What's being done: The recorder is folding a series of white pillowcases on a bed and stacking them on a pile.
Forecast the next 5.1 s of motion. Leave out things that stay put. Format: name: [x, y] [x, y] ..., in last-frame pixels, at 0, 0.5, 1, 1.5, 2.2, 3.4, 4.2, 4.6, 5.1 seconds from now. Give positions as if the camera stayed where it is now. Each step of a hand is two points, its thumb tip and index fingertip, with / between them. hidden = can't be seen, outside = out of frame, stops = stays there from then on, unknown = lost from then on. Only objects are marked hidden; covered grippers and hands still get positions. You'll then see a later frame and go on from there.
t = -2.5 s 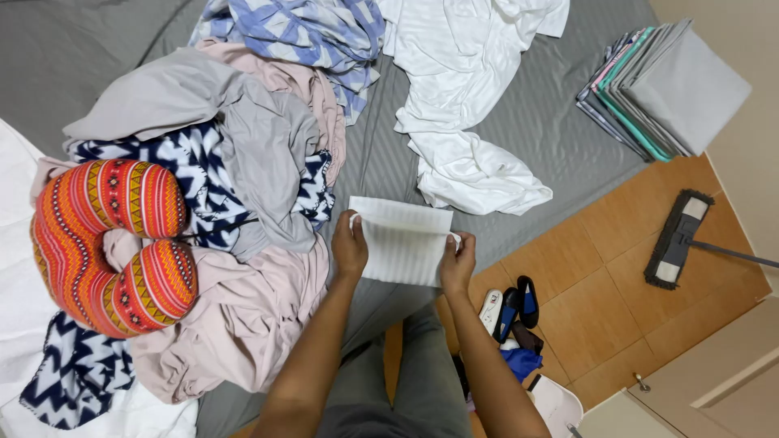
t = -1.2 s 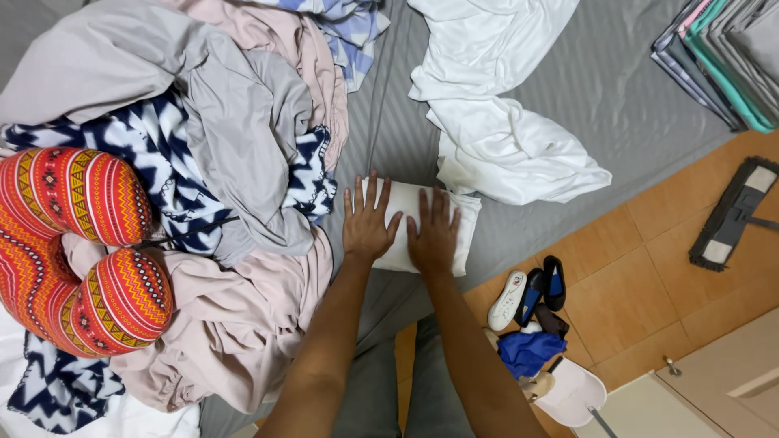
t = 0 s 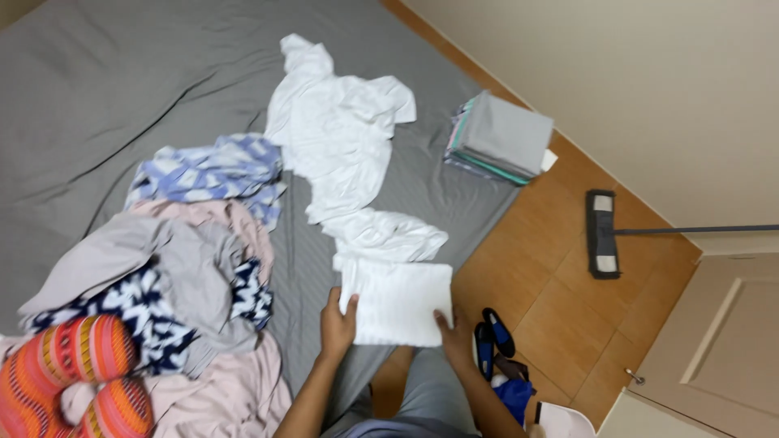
white striped pillowcase: [397, 303] [527, 137] [513, 123] stops
white striped pillowcase: [385, 236] [385, 236] [385, 236] [385, 236] [378, 240] [530, 317] outside [475, 367] [435, 253]
left hand: [355, 295]/[350, 292] [492, 115]/[481, 116] [486, 129]/[477, 103] [480, 133]/[471, 107] [382, 269]/[354, 238] [382, 270]/[387, 254] [585, 368]/[601, 316] [488, 357]/[491, 319] [144, 39]/[139, 83]
right hand: [437, 311]/[442, 307] [558, 160]/[558, 161] [498, 134]/[512, 117] [494, 135]/[508, 117] [417, 247]/[425, 214] [603, 295]/[601, 284] [504, 399]/[531, 349] [522, 317]/[521, 304] [713, 119]/[716, 109]

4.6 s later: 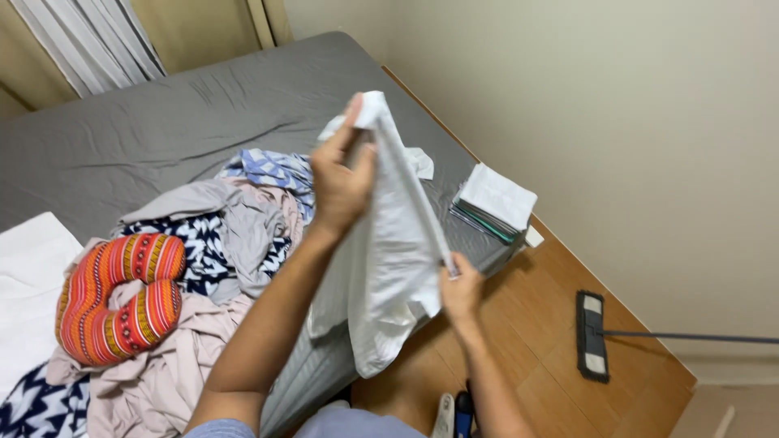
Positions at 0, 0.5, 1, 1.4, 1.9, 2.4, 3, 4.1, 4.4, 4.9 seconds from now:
white striped pillowcase: [387, 243] [377, 171] [401, 185] [372, 275] [373, 323] [370, 276] [366, 244] [365, 235] [366, 233] [394, 182]
left hand: [368, 147]/[362, 98] [270, 12]/[261, 30] [217, 162]/[219, 160] [265, 337]/[268, 336] [267, 398]/[269, 397] [280, 291]/[281, 291] [307, 210]/[308, 214] [324, 211]/[326, 208] [323, 209]/[321, 208] [309, 171]/[311, 168]
right hand: [444, 263]/[444, 254] [537, 115]/[539, 110] [606, 226]/[601, 217] [489, 365]/[489, 359] [479, 423]/[476, 420] [488, 324]/[489, 319] [452, 237]/[454, 237] [441, 228]/[445, 227] [448, 225]/[449, 221] [493, 192]/[492, 186]

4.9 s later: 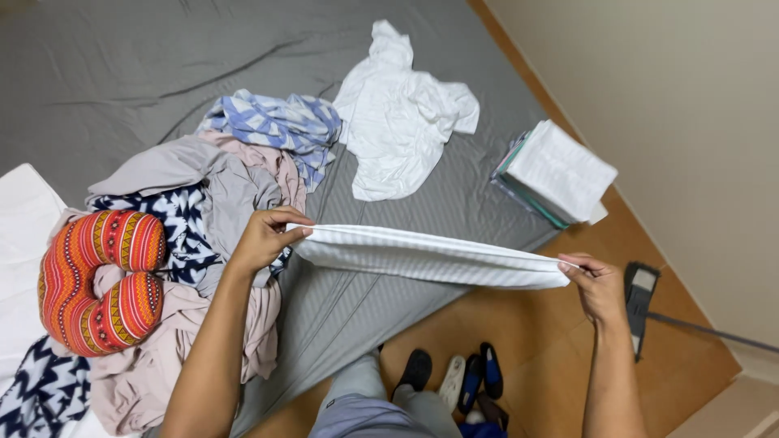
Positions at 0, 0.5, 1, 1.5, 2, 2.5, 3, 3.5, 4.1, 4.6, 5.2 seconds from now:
white striped pillowcase: [428, 257] [476, 310] outside outside [575, 417] [498, 317] [453, 227] [393, 283] [393, 292] [392, 232] [394, 228]
left hand: [309, 233]/[311, 226] [297, 293]/[296, 285] [474, 405]/[463, 357] outside/[511, 411] [435, 408]/[430, 390] [348, 275]/[343, 267] [295, 242]/[284, 227] [337, 363]/[333, 353] [335, 377]/[331, 367] [330, 230]/[328, 231] [333, 201]/[331, 203]
right hand: [563, 267]/[563, 257] [698, 321]/[705, 311] [587, 380]/[585, 351] [523, 430]/[518, 416] outside [688, 224]/[684, 219] [639, 203]/[634, 196] [479, 337]/[479, 332] [474, 365]/[474, 362] [471, 225]/[470, 226] [446, 189]/[447, 191]

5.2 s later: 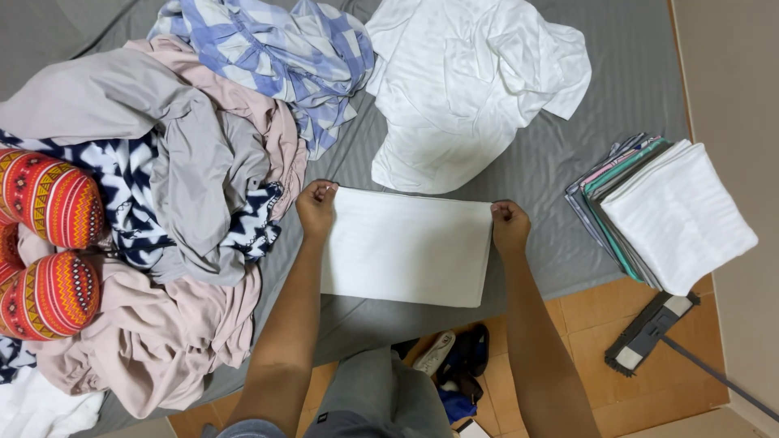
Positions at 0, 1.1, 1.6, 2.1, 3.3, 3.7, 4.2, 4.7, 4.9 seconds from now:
white striped pillowcase: [408, 246] [402, 253] [399, 248] [367, 259] [344, 256] [349, 256] [349, 256] [364, 258] [356, 267]
left hand: [336, 185]/[334, 186] [350, 259]/[322, 236] [349, 290]/[325, 264] [420, 331]/[382, 286] [322, 285]/[306, 277] [368, 287]/[324, 274] [368, 287]/[316, 270] [329, 221]/[322, 227] [334, 237]/[314, 236]
right hand: [493, 204]/[493, 207] [464, 265]/[490, 261] [457, 274]/[463, 276] [408, 277]/[417, 270] [338, 219]/[341, 203] [341, 265]/[322, 242] [337, 212]/[335, 185] [387, 226]/[397, 230] [377, 254]/[388, 249]

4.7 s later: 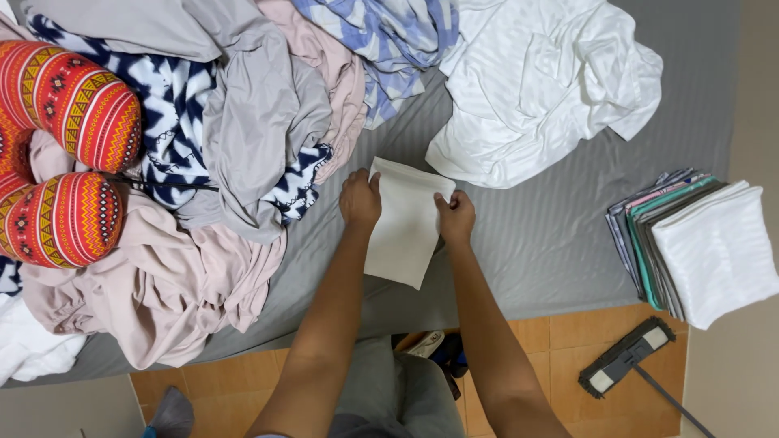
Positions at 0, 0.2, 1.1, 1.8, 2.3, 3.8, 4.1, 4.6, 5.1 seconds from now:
white striped pillowcase: [405, 221] [405, 229] [648, 414] [734, 320] [725, 287] stops
white striped pillowcase: [529, 100] [529, 100] [529, 100] [529, 100] [529, 100] [529, 100] [547, 125] [585, 287] outside
left hand: [379, 175]/[368, 179] [391, 191]/[368, 186] outside/[727, 420] [773, 264]/[728, 256] [741, 281]/[774, 243] [458, 321]/[438, 278] [493, 306]/[494, 268] outside outside
right hand: [438, 193]/[446, 200] [432, 219]/[443, 216] [656, 431]/[622, 381] [760, 355]/[765, 347] [722, 292]/[755, 284] [603, 159]/[625, 131] [598, 214]/[605, 204] outside outside

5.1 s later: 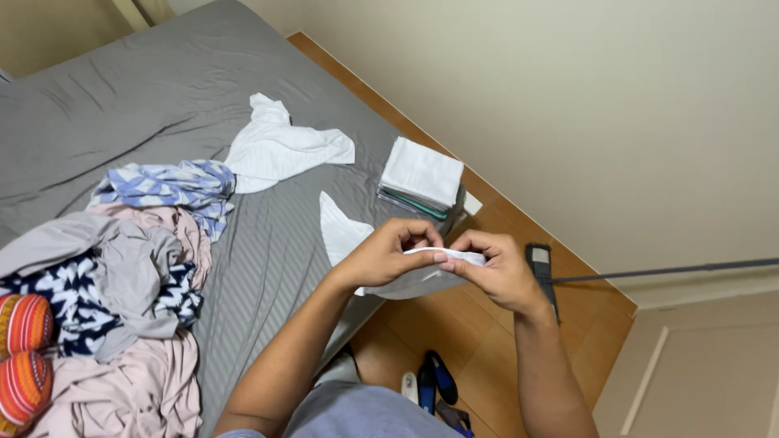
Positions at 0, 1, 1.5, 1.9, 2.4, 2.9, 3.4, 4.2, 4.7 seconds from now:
white striped pillowcase: [396, 270] [425, 362] [340, 349] [330, 332] [449, 322] [439, 305] [326, 307] [291, 293] [286, 283]
left hand: [440, 256]/[435, 260] [292, 401]/[313, 376] [176, 356]/[186, 334] [110, 320]/[111, 311] [346, 398]/[352, 350] [247, 293]/[253, 278] outside outside outside
right hand: [447, 264]/[450, 256] [536, 321]/[538, 324] [432, 375]/[449, 358] [490, 320]/[499, 320] [532, 291]/[541, 310] [645, 230]/[641, 235] [593, 237]/[591, 239] [516, 277]/[513, 268] [539, 263]/[540, 265]

